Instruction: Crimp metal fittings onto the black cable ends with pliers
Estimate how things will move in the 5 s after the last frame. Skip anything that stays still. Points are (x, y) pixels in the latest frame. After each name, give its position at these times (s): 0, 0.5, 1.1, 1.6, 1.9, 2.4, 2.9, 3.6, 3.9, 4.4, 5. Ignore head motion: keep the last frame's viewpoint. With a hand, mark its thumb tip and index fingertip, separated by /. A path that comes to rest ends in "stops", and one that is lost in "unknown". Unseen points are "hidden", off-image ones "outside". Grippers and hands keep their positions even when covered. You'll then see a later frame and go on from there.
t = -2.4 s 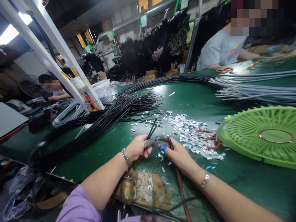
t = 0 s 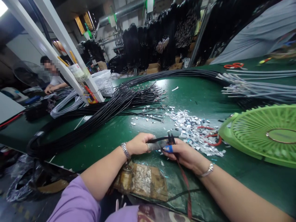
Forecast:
small bunch of black cables: (155, 140) (144, 131) (147, 135) (148, 131) (151, 129) (154, 135) (154, 136) (155, 140) (156, 140) (153, 133) (153, 130)
small pliers with red strap: (172, 141) (162, 146) (159, 149) (158, 146) (172, 139) (173, 138) (172, 140) (171, 143) (169, 140) (176, 137) (175, 134)
left hand: (162, 148)/(154, 147) (152, 143)/(149, 139) (154, 147)/(151, 144) (156, 143)/(149, 139) (158, 135)/(151, 138) (155, 140)/(151, 143) (156, 141)/(151, 144) (158, 146)/(151, 147) (159, 147)/(153, 148) (159, 142)/(153, 143) (155, 140)/(153, 142)
right hand: (162, 147)/(164, 149) (164, 143)/(158, 153) (162, 150)/(160, 157) (158, 144)/(161, 153) (166, 132)/(164, 136) (161, 138)/(160, 136) (163, 140)/(160, 139) (163, 143)/(162, 144) (160, 140)/(161, 141) (160, 138)/(162, 135) (164, 133)/(162, 134)

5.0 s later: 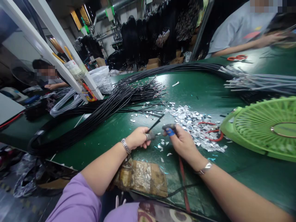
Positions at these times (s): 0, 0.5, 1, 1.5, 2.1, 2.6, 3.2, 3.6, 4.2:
small bunch of black cables: (152, 127) (150, 129) (150, 128) (152, 129) (152, 128) (150, 127) (151, 124) (148, 127) (157, 133)
small pliers with red strap: (175, 131) (166, 137) (166, 135) (169, 131) (170, 132) (168, 134) (164, 135) (166, 135) (166, 139)
left hand: (155, 137)/(153, 138) (153, 134)/(150, 136) (152, 133)/(150, 135) (156, 135)/(152, 136) (154, 133)/(152, 135) (155, 131)/(151, 134) (159, 130)/(152, 135) (154, 131)/(149, 133) (150, 136)/(150, 137)
right hand: (164, 130)/(162, 131) (163, 138)/(160, 138) (163, 136)/(160, 139) (158, 133)/(160, 135) (160, 134)/(161, 135) (159, 134)/(162, 138) (162, 136)/(160, 138) (163, 136)/(164, 141) (164, 138)/(158, 136)

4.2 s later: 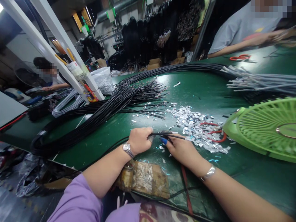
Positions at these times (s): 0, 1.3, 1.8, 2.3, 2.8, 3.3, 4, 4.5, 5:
small bunch of black cables: (159, 134) (152, 125) (158, 133) (162, 139) (162, 138) (149, 123) (155, 136) (153, 128) (154, 133)
small pliers with red strap: (167, 139) (171, 132) (167, 141) (166, 146) (165, 144) (162, 141) (175, 138) (181, 135) (177, 136)
left hand: (151, 137)/(151, 137) (157, 130)/(153, 135) (148, 134)/(150, 133) (150, 137)/(153, 136) (150, 138)/(153, 136) (159, 131)/(151, 135) (159, 143)/(152, 145) (160, 136)/(152, 137) (158, 138)/(154, 141)
right hand: (165, 139)/(159, 137) (166, 132)/(162, 134) (160, 139)/(161, 143) (160, 143)/(162, 142) (158, 141)/(162, 143) (157, 140)/(161, 147) (161, 140)/(165, 140) (164, 137)/(165, 132) (162, 138)/(165, 133)

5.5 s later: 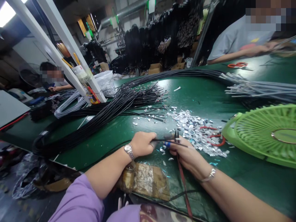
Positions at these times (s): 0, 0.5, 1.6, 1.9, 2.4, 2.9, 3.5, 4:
small bunch of black cables: (160, 140) (151, 127) (153, 130) (154, 130) (154, 130) (157, 135) (155, 138) (159, 141)
small pliers with red strap: (177, 137) (169, 139) (168, 140) (168, 141) (175, 141) (174, 143) (172, 139) (178, 136)
left hand: (156, 143)/(154, 143) (160, 132)/(153, 137) (159, 136)/(152, 138) (158, 137)/(152, 138) (163, 137)/(155, 141) (163, 145)/(154, 145) (164, 147)/(157, 147) (158, 144)/(154, 146)
right hand: (162, 139)/(168, 139) (167, 141)/(163, 142) (165, 141)/(163, 145) (165, 140)/(163, 143) (168, 141)/(163, 137) (169, 145)/(164, 144) (164, 147)/(166, 143) (167, 138)/(170, 136)

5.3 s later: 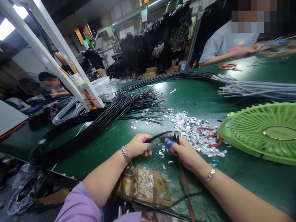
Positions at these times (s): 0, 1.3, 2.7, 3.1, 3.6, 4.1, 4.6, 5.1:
small pliers with red strap: (176, 139) (173, 140) (166, 144) (164, 146) (163, 147) (162, 146) (159, 145) (169, 139)
left hand: (162, 147)/(153, 147) (162, 143)/(156, 144) (153, 141)/(149, 144) (153, 142)/(150, 145) (150, 144)/(150, 143) (149, 145)/(150, 143) (148, 144)/(149, 141) (152, 140)/(149, 143)
right hand: (163, 140)/(163, 142) (163, 141)/(161, 144) (163, 145)/(159, 146) (162, 147)/(156, 146) (159, 147)/(155, 149) (157, 146)/(154, 148) (157, 147)/(155, 150) (162, 140)/(162, 142)

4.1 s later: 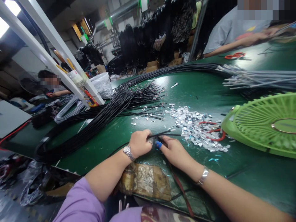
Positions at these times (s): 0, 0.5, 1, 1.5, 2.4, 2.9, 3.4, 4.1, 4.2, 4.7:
small bunch of black cables: (156, 135) (155, 134) (151, 132) (155, 137) (152, 129) (158, 137) (155, 134) (156, 136) (155, 130) (155, 136)
small pliers with red strap: (162, 142) (160, 141) (169, 135) (163, 141) (168, 137) (166, 137) (176, 134) (174, 135) (174, 133) (174, 137)
left hand: (149, 141)/(151, 139) (148, 140)/(149, 137) (152, 136)/(149, 139) (154, 142)/(151, 144) (157, 137)/(152, 139) (148, 141)/(151, 139) (158, 139)/(154, 140) (160, 142)/(155, 144) (161, 140)/(154, 142) (158, 140)/(151, 143)
right hand: (157, 142)/(154, 144) (157, 142)/(155, 146) (162, 136)/(163, 137) (152, 142)/(155, 141) (158, 137)/(158, 136) (162, 139)/(162, 141) (164, 138)/(165, 140) (163, 139)/(168, 142) (163, 139)/(169, 141) (162, 139)/(167, 143)

